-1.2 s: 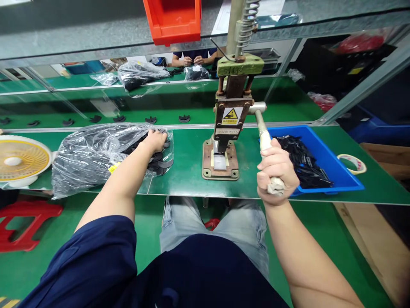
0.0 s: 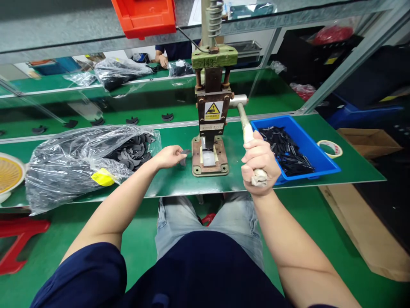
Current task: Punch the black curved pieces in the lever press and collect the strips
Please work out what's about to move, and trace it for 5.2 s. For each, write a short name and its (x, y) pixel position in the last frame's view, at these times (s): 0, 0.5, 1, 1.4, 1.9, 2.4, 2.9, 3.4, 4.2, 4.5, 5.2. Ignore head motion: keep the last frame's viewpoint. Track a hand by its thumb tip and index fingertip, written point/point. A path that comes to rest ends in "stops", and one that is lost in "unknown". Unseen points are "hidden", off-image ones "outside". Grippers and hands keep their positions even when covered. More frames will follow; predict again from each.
tape-wrapped press lever: (249, 137) (249, 137) (250, 136) (251, 135) (246, 135) (245, 135) (246, 135) (246, 135) (246, 134) (246, 135) (281, 66)
black curved piece: (186, 153) (200, 144) (203, 151) (205, 153) (206, 151) (206, 151) (206, 151) (206, 151) (206, 151) (206, 151) (203, 149)
black curved piece: hidden hidden hidden hidden hidden (160, 163) (187, 154) (198, 145) (199, 146) (199, 148) (199, 150)
left hand: (187, 155)/(182, 157) (207, 146)/(199, 148) (210, 149)/(201, 148) (209, 149)/(204, 149) (171, 165)/(172, 160) (157, 166)/(155, 162) (188, 158)/(187, 158) (202, 148)/(197, 152) stops
right hand: (241, 166)/(246, 170) (241, 165)/(246, 168) (241, 166)/(247, 170) (241, 166)/(246, 170) (241, 164)/(246, 168) (242, 163)/(247, 168) (241, 164)/(246, 168) (241, 165)/(247, 168) (243, 165)/(247, 168) (242, 165)/(247, 168) (281, 100)/(313, 36)

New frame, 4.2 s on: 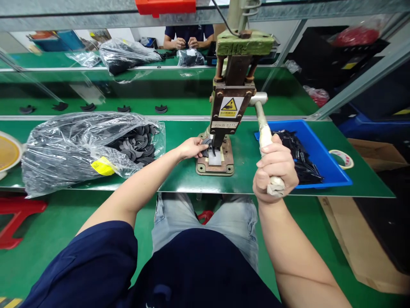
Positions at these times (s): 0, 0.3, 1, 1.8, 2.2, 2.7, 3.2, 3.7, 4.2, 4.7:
tape-wrapped press lever: (265, 137) (266, 138) (340, 59) (341, 73) stops
thin black strip: hidden hidden (210, 151) (199, 187) (199, 192) (206, 192) (187, 145) (190, 105) stops
black curved piece: (214, 151) (214, 151) (210, 148) (204, 182) (203, 184) (204, 181) (182, 144) (189, 107) stops
black curved piece: (206, 144) (205, 145) (206, 147) (201, 176) (199, 176) (200, 174) (182, 147) hidden hidden hidden
left hand: (211, 147)/(203, 148) (211, 147)/(204, 149) (209, 146)/(204, 149) (210, 176)/(198, 178) (209, 176)/(195, 176) (210, 179)/(201, 163) (185, 141)/(180, 145) (194, 129)/(190, 135) (188, 157)/(185, 162) (186, 156)/(184, 158)
right hand: (258, 171)/(260, 174) (257, 170)/(260, 174) (333, 103)/(394, 22) (208, 178)/(210, 174) (209, 181)/(209, 177) (211, 182)/(210, 179) (236, 189)/(234, 178) (283, 180)/(273, 176) (281, 167)/(286, 164) (307, 150)/(304, 151)

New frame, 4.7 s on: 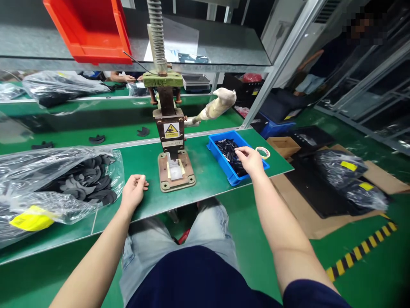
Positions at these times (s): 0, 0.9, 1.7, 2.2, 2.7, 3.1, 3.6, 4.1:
tape-wrapped press lever: (213, 109) (213, 109) (213, 109) (206, 130) (201, 148) (202, 148) (198, 148) (194, 147)
thin black strip: (236, 151) (177, 194) (166, 165) (172, 163) hidden hidden hidden hidden
black curved piece: hidden hidden hidden hidden hidden hidden (90, 163) (137, 166)
left hand: (146, 176)/(144, 178) (174, 201)/(175, 194) (166, 165)/(162, 166) (171, 164)/(172, 163) (155, 168)/(155, 163) (105, 185)/(101, 178) (100, 166)/(97, 166) (152, 165)/(148, 171)
right hand: (235, 149)/(235, 151) (181, 188)/(183, 194) (218, 136)/(208, 133) (201, 131)/(206, 139) (199, 171)/(201, 172) (200, 170)/(203, 173) unknown

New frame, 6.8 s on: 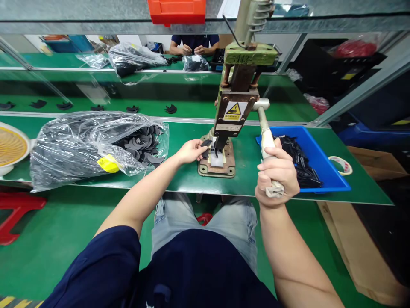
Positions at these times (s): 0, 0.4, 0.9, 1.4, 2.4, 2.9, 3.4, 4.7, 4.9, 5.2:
tape-wrapped press lever: (268, 143) (267, 143) (269, 142) (336, 71) (329, 85) stops
thin black strip: hidden hidden hidden (215, 151) (220, 188) (220, 189) (196, 123) (187, 108) stops
black curved piece: (216, 151) (216, 151) (216, 151) (214, 148) (215, 183) (215, 187) (192, 125) (188, 108) stops
black curved piece: (206, 144) (208, 144) (208, 146) (207, 150) (205, 182) (209, 183) (190, 127) hidden hidden hidden
left hand: (208, 148)/(204, 149) (212, 149)/(206, 150) (213, 150)/(205, 151) (210, 149)/(205, 152) (215, 175)/(206, 173) (213, 183)/(207, 182) (194, 127)/(193, 130) (195, 158)/(195, 157) (194, 159)/(194, 160) (203, 168)/(205, 167)
right hand: (260, 174)/(260, 175) (260, 175)/(261, 175) (260, 175)/(262, 176) (329, 107)/(377, 57) (217, 185)/(214, 181) (218, 190)/(214, 184) (233, 195)/(229, 186) unknown

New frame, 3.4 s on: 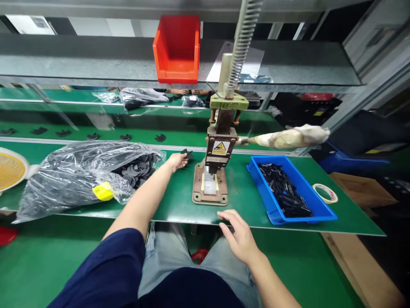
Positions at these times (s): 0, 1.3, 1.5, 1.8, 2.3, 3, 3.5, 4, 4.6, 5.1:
tape-wrapped press lever: (285, 139) (285, 139) (285, 139) (285, 139) (285, 139) (285, 139) (281, 141) (248, 175) stops
thin black strip: (189, 153) (181, 141) stops
black curved piece: (185, 154) (182, 141) stops
thin black strip: hidden hidden hidden (251, 208) (214, 230) (210, 225) (207, 178) (205, 179) hidden hidden
black curved piece: hidden hidden hidden hidden hidden hidden hidden hidden (150, 186) (168, 184)
left hand: (188, 155)/(187, 158) (187, 185)/(187, 184) (187, 186)/(186, 187) (194, 196)/(196, 195) (210, 235)/(214, 228) (211, 230)/(208, 223) (205, 179)/(204, 178) (206, 179)/(206, 180) (146, 188)/(150, 182) (163, 183)/(167, 181)

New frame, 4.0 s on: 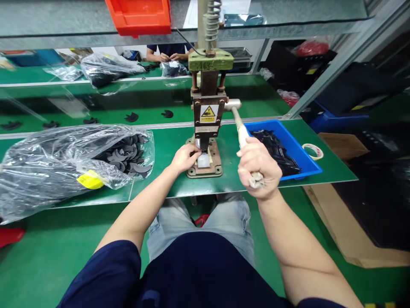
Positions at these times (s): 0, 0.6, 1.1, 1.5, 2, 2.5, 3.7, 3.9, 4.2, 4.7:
black curved piece: hidden (144, 167) (162, 162) (181, 154) (188, 147) (197, 149) (201, 152) stops
black curved piece: hidden hidden hidden hidden hidden hidden (143, 167) (149, 162) (176, 148) (192, 146)
left hand: (201, 153)/(201, 153) (140, 170)/(143, 164) (156, 162)/(161, 160) (184, 158)/(183, 153) (193, 150)/(189, 151) (204, 150)/(199, 148) (138, 173)/(145, 167) (148, 165)/(147, 165) (180, 150)/(177, 151) (198, 150)/(194, 151)

